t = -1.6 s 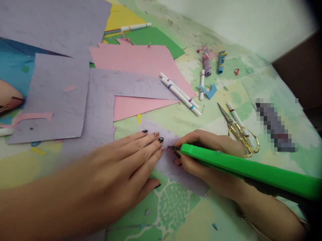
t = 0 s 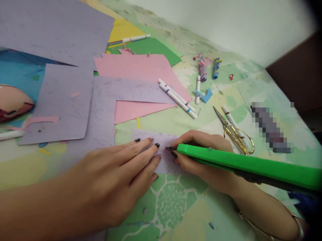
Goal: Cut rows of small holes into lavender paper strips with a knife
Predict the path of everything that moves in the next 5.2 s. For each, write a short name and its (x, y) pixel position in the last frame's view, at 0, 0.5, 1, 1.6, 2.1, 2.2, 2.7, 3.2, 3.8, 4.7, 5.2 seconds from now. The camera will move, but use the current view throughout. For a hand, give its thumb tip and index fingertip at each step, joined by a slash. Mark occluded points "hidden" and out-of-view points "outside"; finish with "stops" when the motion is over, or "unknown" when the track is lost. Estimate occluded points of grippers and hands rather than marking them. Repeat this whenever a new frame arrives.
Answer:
green utility knife: (244, 166) (243, 153) (242, 154) (241, 168) (239, 154) (238, 153) (236, 158) (240, 163) (238, 154) (236, 154) (235, 154)
left hand: (147, 174)/(161, 161) (149, 181)/(158, 170) (152, 171)/(161, 159) (155, 176)/(162, 157) (151, 186)/(162, 166) (151, 183)/(162, 165) (149, 186)/(162, 165) (148, 191)/(163, 167) (150, 188)/(164, 164) (153, 195)/(166, 163) (152, 194)/(166, 163)

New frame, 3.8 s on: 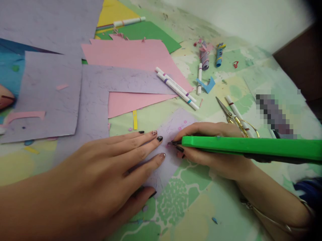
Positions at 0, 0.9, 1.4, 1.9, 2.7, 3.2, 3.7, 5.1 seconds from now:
green utility knife: (247, 147) (243, 147) (243, 147) (244, 152) (242, 152) (244, 153) (247, 149) (247, 153)
left hand: (149, 185)/(164, 160) (152, 192)/(166, 159) (151, 192)/(166, 159) (151, 188)/(166, 159) (152, 190)/(166, 160) (152, 188)/(165, 159) (150, 192)/(161, 163) (152, 196)/(164, 169)

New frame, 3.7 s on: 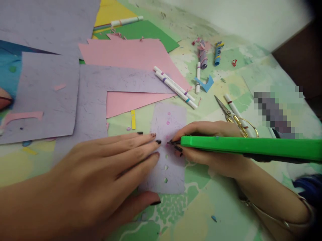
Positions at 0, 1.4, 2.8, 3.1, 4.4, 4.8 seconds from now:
green utility knife: (246, 147) (245, 151) (243, 146) (243, 147) (240, 154) (241, 147)
left hand: (149, 192)/(160, 163) (151, 196)/(163, 168) (154, 190)/(166, 157) (155, 191)/(166, 157) unknown

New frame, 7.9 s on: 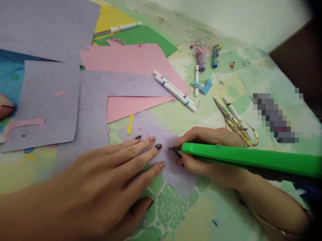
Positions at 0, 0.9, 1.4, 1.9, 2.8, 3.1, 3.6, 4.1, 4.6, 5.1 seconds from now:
green utility knife: (247, 160) (245, 158) (245, 160) (249, 154) (250, 164) (248, 165) (248, 158) (249, 159) (246, 165) (248, 160)

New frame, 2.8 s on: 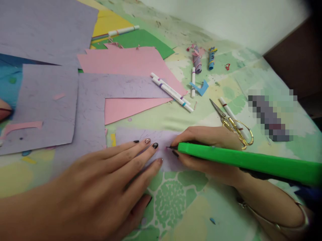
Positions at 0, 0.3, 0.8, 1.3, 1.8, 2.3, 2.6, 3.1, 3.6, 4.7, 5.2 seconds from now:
green utility knife: (244, 163) (242, 163) (242, 157) (242, 158) (240, 164) (241, 159) (243, 160) (241, 164) (243, 158) (229, 153) (286, 146)
small lavender paper strip with holes: (163, 153) (163, 154) (162, 152) (162, 156) (160, 160) (159, 160) (162, 165) (163, 167) (162, 168) (161, 174) (163, 151)
left hand: (144, 188)/(163, 164) (142, 189)/(160, 166) (149, 186)/(165, 156) (146, 202)/(165, 162) (151, 198)/(168, 156) (155, 202)/(167, 156) (148, 214)/(164, 169) (145, 198)/(167, 158) (148, 199)/(166, 158) (160, 174)/(157, 139) (183, 121)/(159, 116)
right hand: (180, 148)/(171, 149) (179, 150)/(172, 150) (180, 149)/(175, 149) (180, 150)/(172, 150) (183, 149)/(173, 151) (181, 148)/(175, 151) (178, 149)/(173, 151) (180, 150)/(177, 151) (180, 146)/(177, 147) (195, 122)/(194, 118) (212, 121)/(214, 111)

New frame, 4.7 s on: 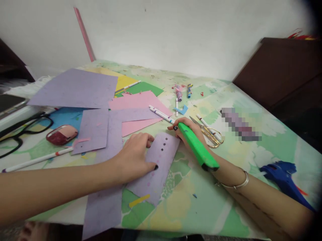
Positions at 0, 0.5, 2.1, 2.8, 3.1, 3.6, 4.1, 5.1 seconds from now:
green utility knife: (197, 145) (210, 132) (210, 155) (215, 134) (200, 127) (205, 130) (207, 132) (209, 133)
small lavender paper strip with holes: (157, 165) (154, 144) (169, 141) (166, 152) (165, 151) (165, 152) (165, 152) (162, 151)
left hand: (156, 164)/(154, 144) (161, 126)/(151, 126) (153, 138)/(162, 136) (166, 158)/(166, 154) (161, 161)/(163, 145) (161, 160)/(161, 145) (160, 160)/(163, 146) (166, 162)/(158, 152)
right hand: (174, 129)/(174, 127) (176, 125)/(180, 121) (181, 122)/(181, 121) (184, 118)/(173, 120) (164, 139)/(167, 138) (166, 148)/(168, 149) stops

